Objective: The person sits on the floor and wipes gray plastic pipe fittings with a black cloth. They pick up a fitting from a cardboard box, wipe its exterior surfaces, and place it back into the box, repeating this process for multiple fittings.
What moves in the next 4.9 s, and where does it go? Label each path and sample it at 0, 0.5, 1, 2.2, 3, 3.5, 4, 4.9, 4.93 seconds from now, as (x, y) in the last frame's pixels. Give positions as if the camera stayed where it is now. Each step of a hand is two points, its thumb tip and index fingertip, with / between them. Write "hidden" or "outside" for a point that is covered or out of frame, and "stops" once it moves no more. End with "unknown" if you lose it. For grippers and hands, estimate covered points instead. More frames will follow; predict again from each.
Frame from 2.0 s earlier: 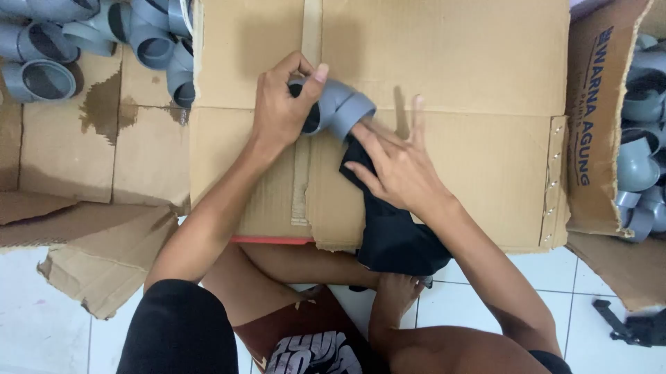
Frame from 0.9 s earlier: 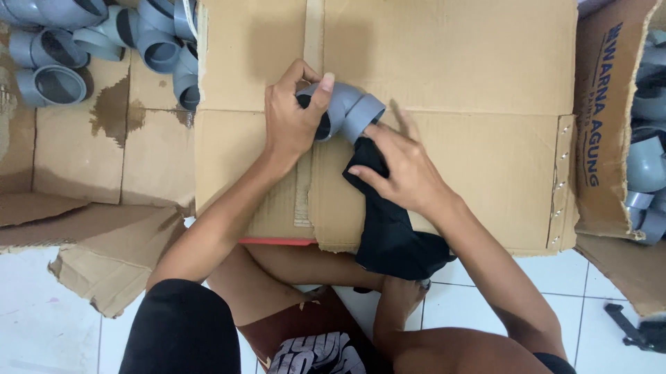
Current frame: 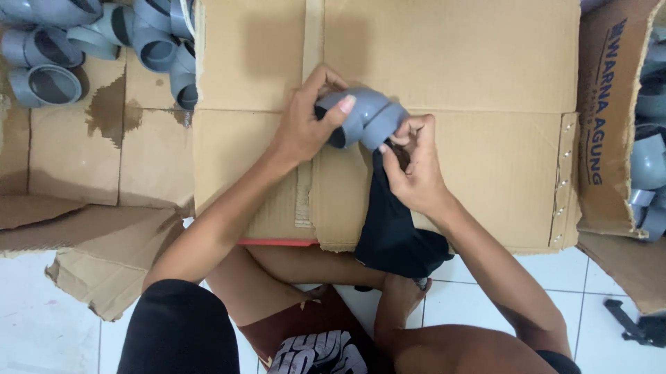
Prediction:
gray plastic elbow pipe fitting: (364, 114) (364, 114) (349, 145) (336, 126) (332, 126) (340, 131) (334, 128) (328, 128) (328, 128)
black cloth with printed graphic: (393, 224) (394, 223) (394, 223) (385, 222) (359, 234) (380, 212) (360, 233) stops
left hand: (352, 99)/(345, 94) (364, 121)/(350, 91) (365, 134)/(366, 80) (339, 86)/(333, 98) (342, 85)/(332, 100) (345, 84)/(326, 104) (339, 82)/(321, 104) (334, 83)/(313, 107) (334, 83)/(313, 107)
right hand: (384, 144)/(403, 142) (372, 141)/(404, 91) (374, 145)/(391, 113) (393, 130)/(391, 139) (335, 210)/(344, 170) (398, 127)/(413, 134) (334, 202)/(335, 164) (348, 191)/(338, 170) (345, 192)/(338, 173)

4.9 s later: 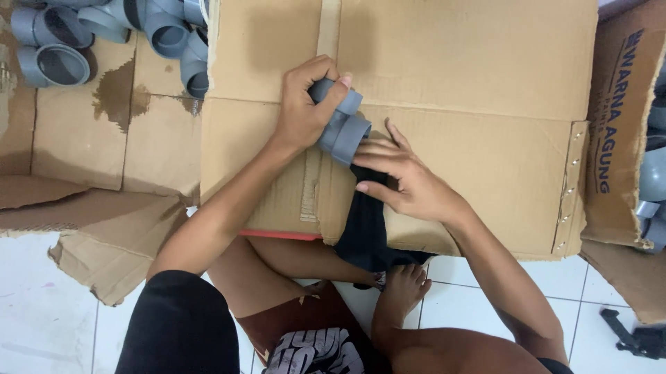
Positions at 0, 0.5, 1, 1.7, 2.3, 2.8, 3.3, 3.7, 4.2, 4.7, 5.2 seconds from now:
gray plastic elbow pipe fitting: (340, 122) (347, 126) (357, 126) (352, 133) (352, 132) (351, 129) (360, 139) (358, 133) (352, 135) stops
black cloth with printed graphic: (366, 229) (368, 229) (376, 218) (370, 231) (371, 229) (372, 232) (369, 229) (370, 227) (367, 228) (369, 229) (380, 214)
left hand: (350, 76)/(327, 99) (354, 81)/(332, 102) (355, 79)/(336, 105) (361, 85)/(334, 108) (362, 89)/(331, 103) (353, 85)/(327, 105) (365, 96)/(341, 118) (358, 91)/(334, 114) (352, 88)/(327, 113) (357, 85)/(328, 105) (362, 83)/(334, 106)
right hand: (354, 187)/(348, 167) (371, 166)/(353, 169) (378, 146)/(370, 141) (353, 179)/(361, 175) (385, 171)/(375, 149) (380, 184)/(368, 176) (360, 183)/(351, 180) (357, 170)/(361, 173) (352, 179)/(362, 181) (365, 173)/(370, 174) (395, 145)/(383, 146)

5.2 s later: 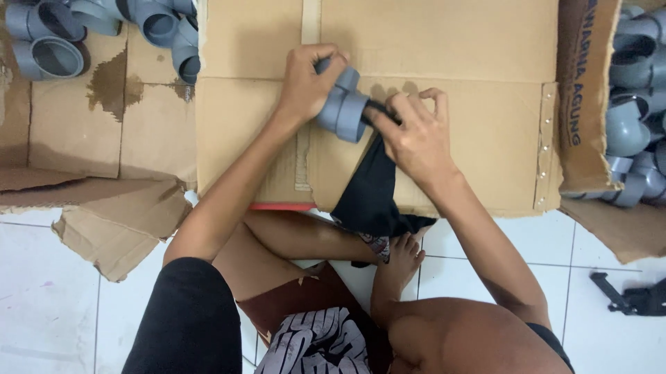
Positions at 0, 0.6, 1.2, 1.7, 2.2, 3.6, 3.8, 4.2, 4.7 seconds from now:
gray plastic elbow pipe fitting: (339, 101) (323, 79) (372, 80) (534, 84) outside hidden hidden hidden hidden
black cloth with printed graphic: (373, 193) (404, 152) (389, 168) (384, 165) stops
gray plastic elbow pipe fitting: (186, 57) (186, 57) (186, 57) (186, 57) (186, 57) (186, 57) (186, 57) (177, 68) (175, 46)
left hand: (347, 53)/(322, 76) (315, 28)/(290, 55) (337, 44)/(336, 73) (502, 55)/(494, 50) outside outside (225, 7)/outside (163, 53)/(158, 68) (185, 43)/(183, 69)
right hand: (380, 108)/(369, 110) (443, 36)/(464, 9) (428, 76)/(452, 47) (553, 114)/(594, 57) outside outside unknown

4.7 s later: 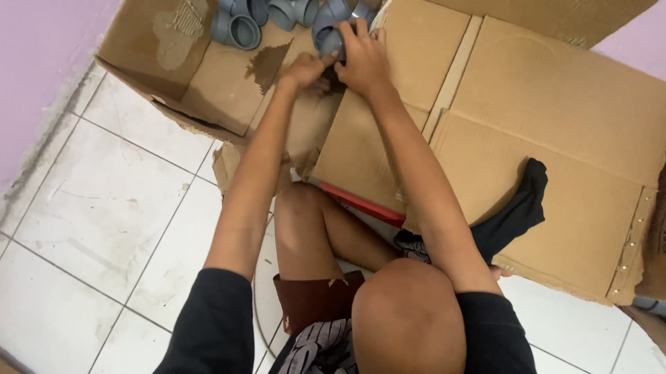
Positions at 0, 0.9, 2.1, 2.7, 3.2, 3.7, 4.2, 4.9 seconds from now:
black cloth with printed graphic: (510, 220) (510, 220) (599, 263) (503, 255) (496, 260) (497, 259) (495, 252) (497, 239)
gray plastic elbow pipe fitting: (333, 52) (418, 30) (528, 136) (514, 134) stops
left hand: (338, 52)/(324, 71) (406, 58)/(393, 59) (520, 134)/(524, 108) (511, 162)/(527, 116) (511, 156)/(534, 114) stops
right hand: (341, 63)/(335, 28) (390, 125)/(409, 84) outside (515, 161)/(509, 161) (518, 166)/(515, 162) (519, 168)/(513, 165) (529, 166)/(522, 159) (530, 172)/(540, 154)

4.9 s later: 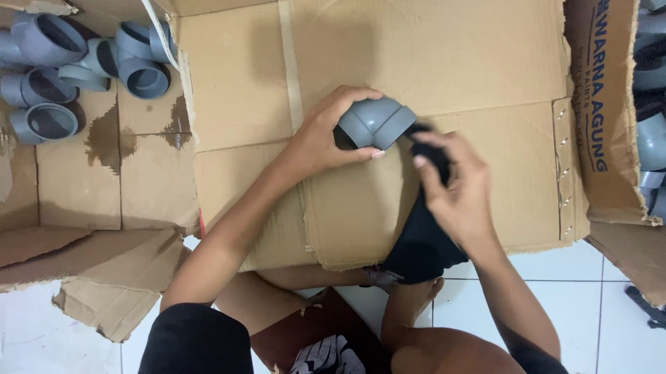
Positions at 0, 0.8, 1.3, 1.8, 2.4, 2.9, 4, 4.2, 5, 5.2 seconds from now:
black cloth with printed graphic: (424, 231) (407, 240) (405, 241) (404, 240) (405, 230) (405, 238) (401, 229) (399, 234) (398, 227) (397, 236)
right hand: (413, 162)/(414, 139) (394, 163)/(386, 165) (384, 172)/(382, 159) (397, 172)/(387, 160) (395, 177)/(390, 146) (400, 168)/(387, 156) (397, 166)/(401, 145) (383, 176)/(388, 153) (387, 164)/(385, 136) (393, 170)/(381, 155)

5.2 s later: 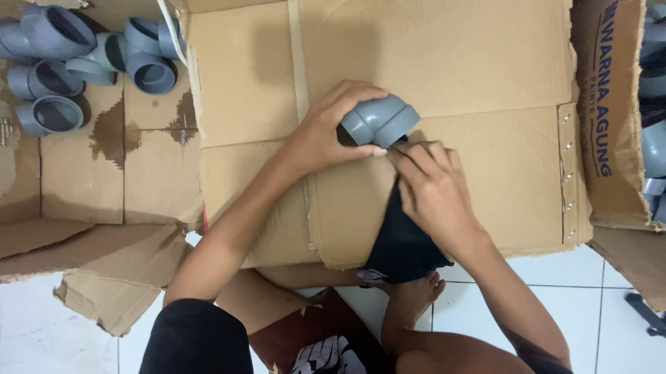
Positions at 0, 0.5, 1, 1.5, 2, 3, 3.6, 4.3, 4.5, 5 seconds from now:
black cloth with printed graphic: (401, 237) (406, 240) (408, 233) (409, 231) (403, 230) (401, 233) (400, 230) (404, 221) (401, 227) (404, 228)
right hand: (398, 171)/(387, 156) (408, 161)/(393, 153) (411, 162)/(399, 146) (411, 142)/(404, 143) (400, 157)/(396, 148) (405, 164)/(391, 148) (391, 168)/(388, 154) (415, 163)/(403, 121) (380, 173)/(379, 150) (403, 157)/(390, 153)

